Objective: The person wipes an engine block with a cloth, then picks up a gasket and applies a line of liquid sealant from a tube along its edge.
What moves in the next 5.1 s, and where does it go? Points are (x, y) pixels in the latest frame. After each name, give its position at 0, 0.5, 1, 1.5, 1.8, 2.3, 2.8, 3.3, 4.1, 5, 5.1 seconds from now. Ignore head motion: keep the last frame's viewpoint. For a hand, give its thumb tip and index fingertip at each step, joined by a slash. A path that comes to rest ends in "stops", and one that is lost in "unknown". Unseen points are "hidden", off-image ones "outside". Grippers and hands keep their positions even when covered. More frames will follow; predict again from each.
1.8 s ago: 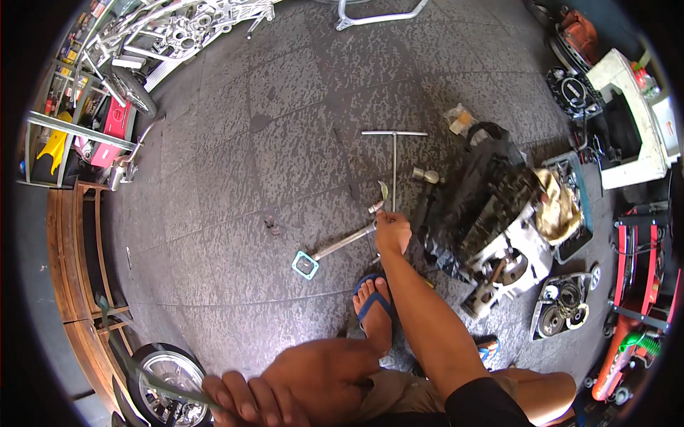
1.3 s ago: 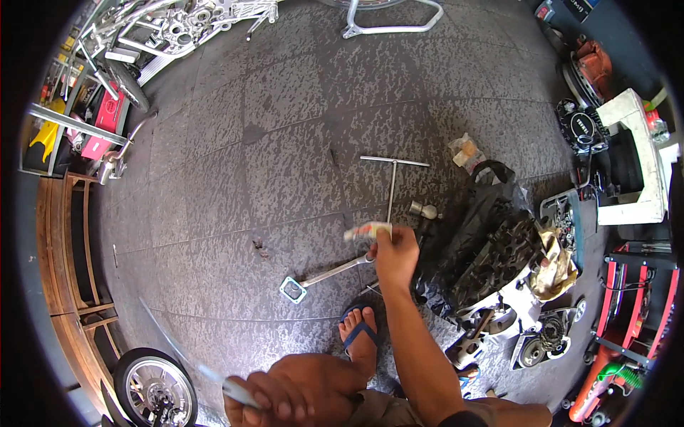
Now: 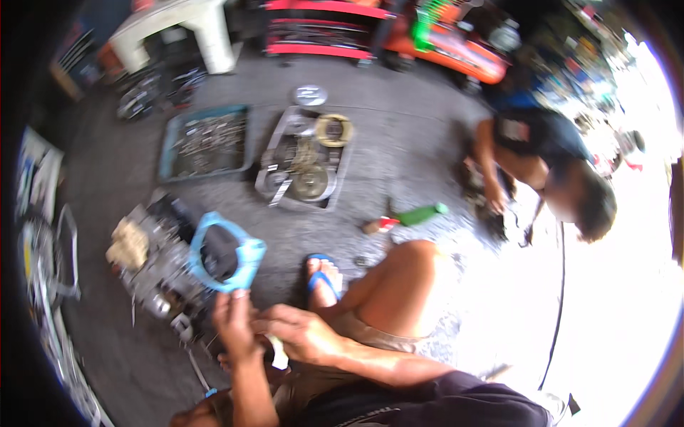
large light-blue gasket: (226, 252) (232, 255) (248, 224) (246, 248) (242, 276) (223, 293) (222, 289) (217, 296) (230, 282) (235, 297) (234, 297)
small sealant tube: (277, 348) (271, 325) (284, 295) (308, 297) (284, 294) (277, 303) (257, 332) (255, 339) (260, 340) (261, 335) (265, 329)
left hand: (238, 289)/(242, 291) (240, 283)/(242, 280) (249, 256)/(250, 260) (247, 293)/(251, 291) (247, 320)/(254, 317) (235, 334)/(233, 331) (244, 342)/(240, 337) (242, 347)/(238, 342) (246, 334)/(240, 334) (244, 347)/(238, 345) (245, 347)/(240, 345)
right hand: (279, 336)/(258, 322) (265, 334)/(265, 333) (290, 304)/(301, 301) (302, 306)/(304, 307) (282, 299)/(285, 298) (277, 309)/(283, 307) (249, 338)/(258, 335) (248, 344)/(256, 341) (260, 350)/(265, 347) (252, 337)/(265, 338) (253, 330)/(266, 334)

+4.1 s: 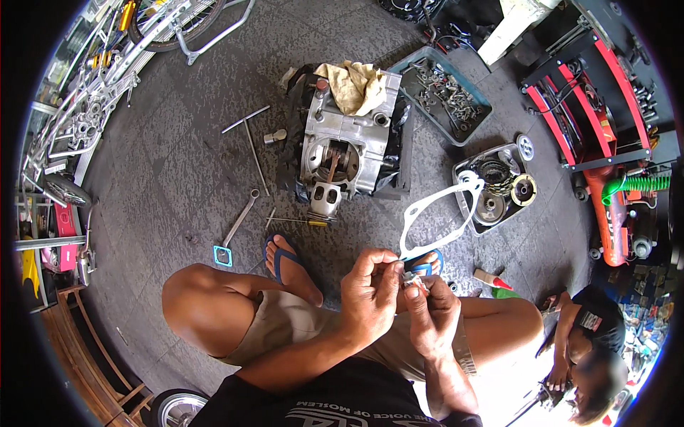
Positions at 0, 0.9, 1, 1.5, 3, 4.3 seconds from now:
large light-blue gasket: (439, 219) (433, 233) (430, 232) (425, 231) (436, 232) (431, 251)
small sealant tube: (417, 283) (421, 280) (431, 278) (445, 274) (423, 275) (423, 279)
left hand: (396, 265)/(393, 260) (385, 273)/(383, 267) stops
right hand: (409, 290)/(409, 290) (412, 274)/(414, 284) (420, 270)/(420, 281) (430, 266)/(430, 277) (411, 270)/(416, 282) (411, 273)/(421, 285)

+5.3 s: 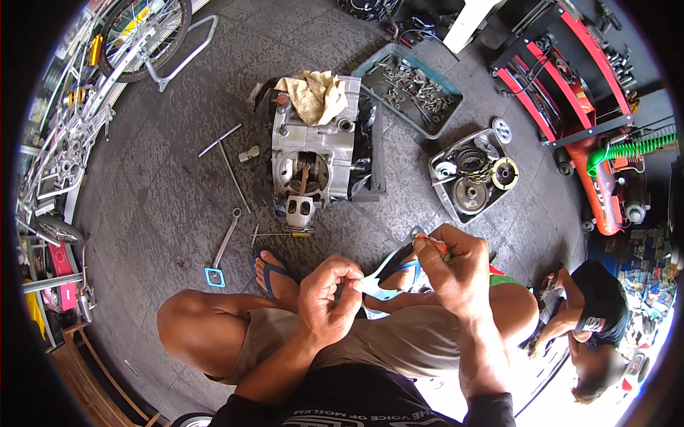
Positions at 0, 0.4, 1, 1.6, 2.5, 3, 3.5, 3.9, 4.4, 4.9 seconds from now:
large light-blue gasket: (391, 267) (393, 264) (391, 262) (397, 267) (402, 250) (400, 250) (395, 249) (393, 249) (395, 249) (389, 242)
small sealant tube: (436, 246) (412, 272) (448, 242) (445, 259) (430, 251) (433, 246) (441, 238) (443, 240) (432, 242) (444, 238)
left hand: (359, 283)/(358, 275) (359, 280)/(360, 274) (347, 274)/(346, 267) (357, 258)/(356, 236) (373, 258)/(373, 249) (364, 257)/(368, 248) (357, 257)/(360, 250) (350, 251)/(353, 241) (356, 252)/(358, 244) (334, 243)/(340, 233)
right hand: (422, 242)/(424, 259) (396, 270)/(407, 281) (439, 241)/(438, 252) (436, 262)/(436, 268) (416, 249)/(423, 264) (419, 245)/(423, 265) (435, 237)/(434, 257) (433, 235)/(432, 256) (425, 240)/(425, 259) (436, 240)/(437, 257)

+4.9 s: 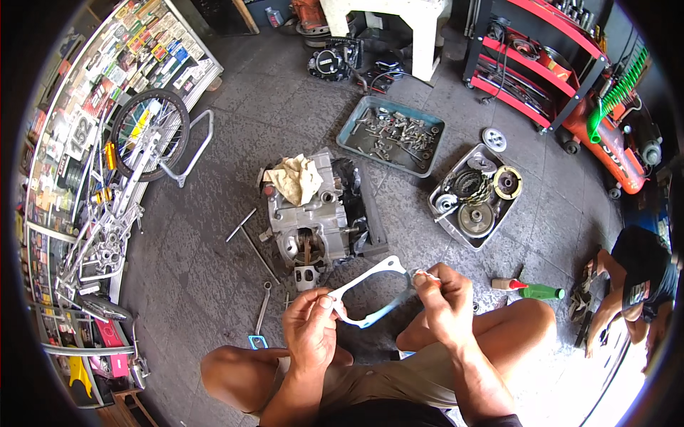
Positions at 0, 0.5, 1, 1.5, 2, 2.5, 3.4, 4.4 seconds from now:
large light-blue gasket: (372, 292) (376, 312) (377, 294) (393, 296) (399, 281) (383, 261) (370, 227) (380, 251)
small sealant tube: (427, 276) (419, 300) (431, 288) (415, 293) (401, 295) (476, 252) (488, 232) (427, 242)
left hand: (324, 301)/(329, 292) (336, 290)/(338, 271) (358, 292)/(360, 286) (370, 300)/(372, 293) (370, 288)/(372, 283) (350, 263)/(353, 258) (312, 223)/(313, 217) (343, 256)/(339, 248)
right hand: (418, 281)/(425, 296) (409, 303)/(417, 306) (420, 290)/(428, 293) (401, 295)/(412, 307) (390, 293)/(404, 306) (452, 257)/(475, 241) (483, 252)/(495, 250) (411, 240)/(414, 261)

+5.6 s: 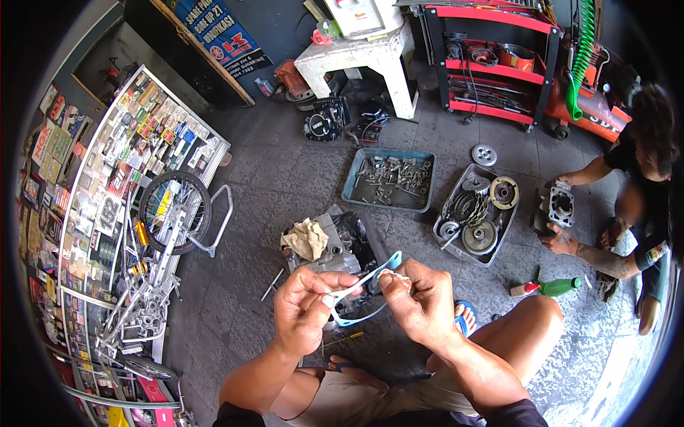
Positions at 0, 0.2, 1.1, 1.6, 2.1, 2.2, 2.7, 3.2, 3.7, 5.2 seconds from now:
small sealant tube: (398, 278) (416, 266) (410, 281) (413, 275) (414, 269) (414, 277) (412, 267) (413, 266) (423, 265) (419, 264)
left hand: (330, 295)/(326, 291) (327, 296)/(323, 292) (320, 297)/(317, 291) (318, 297)/(316, 292) (321, 295)/(318, 293) (316, 294)/(314, 291) (317, 294)/(317, 290) (317, 297)/(317, 292) (307, 287)/(309, 283) (302, 282)/(307, 277)
right hand: (388, 276)/(397, 292) (403, 267)/(410, 285) (402, 280)/(408, 297) (403, 275)/(417, 296) (402, 273)/(410, 291) (406, 278)/(415, 296) (403, 270)/(411, 286) (405, 266)/(415, 287) (411, 267)/(419, 284) (409, 266)/(420, 284)

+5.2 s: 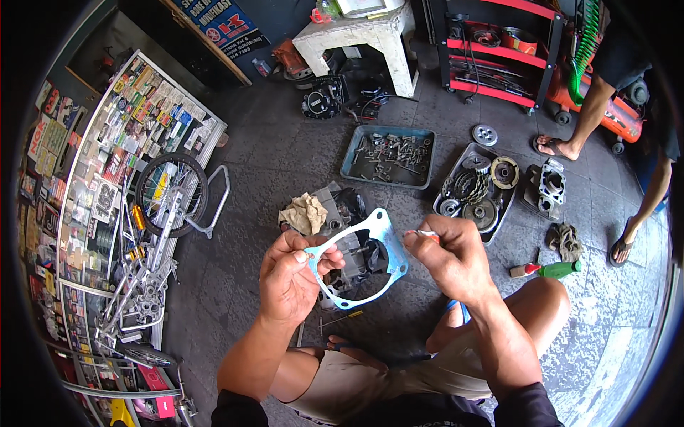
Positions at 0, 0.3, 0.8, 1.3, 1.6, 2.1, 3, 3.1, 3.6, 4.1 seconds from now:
large light-blue gasket: (357, 259) (354, 258) (351, 243) (350, 244) (352, 250) (350, 242) (362, 228) (361, 226) (356, 252) (363, 243)
small sealant tube: (422, 235) (413, 249) (410, 283) (419, 246) (405, 254) (370, 289) (349, 265) (352, 251) (374, 231) (355, 255)
left hand: (300, 254)/(306, 248) (301, 254)/(306, 249) (301, 242)/(303, 235) (297, 246)/(300, 244) (300, 248)/(302, 247) (302, 245)/(306, 243) (327, 250)/(328, 243) (329, 251)/(330, 246) (328, 254)/(328, 252) (328, 259)/(326, 255)
right hand: (412, 237)/(422, 255) (404, 252)/(415, 266) (399, 284)/(413, 298) (426, 242)/(422, 260) (414, 253)/(414, 268) (375, 290)/(383, 300) (355, 270)/(368, 275) (354, 259)/(369, 266) (379, 234)/(386, 248) (359, 256)/(372, 267)

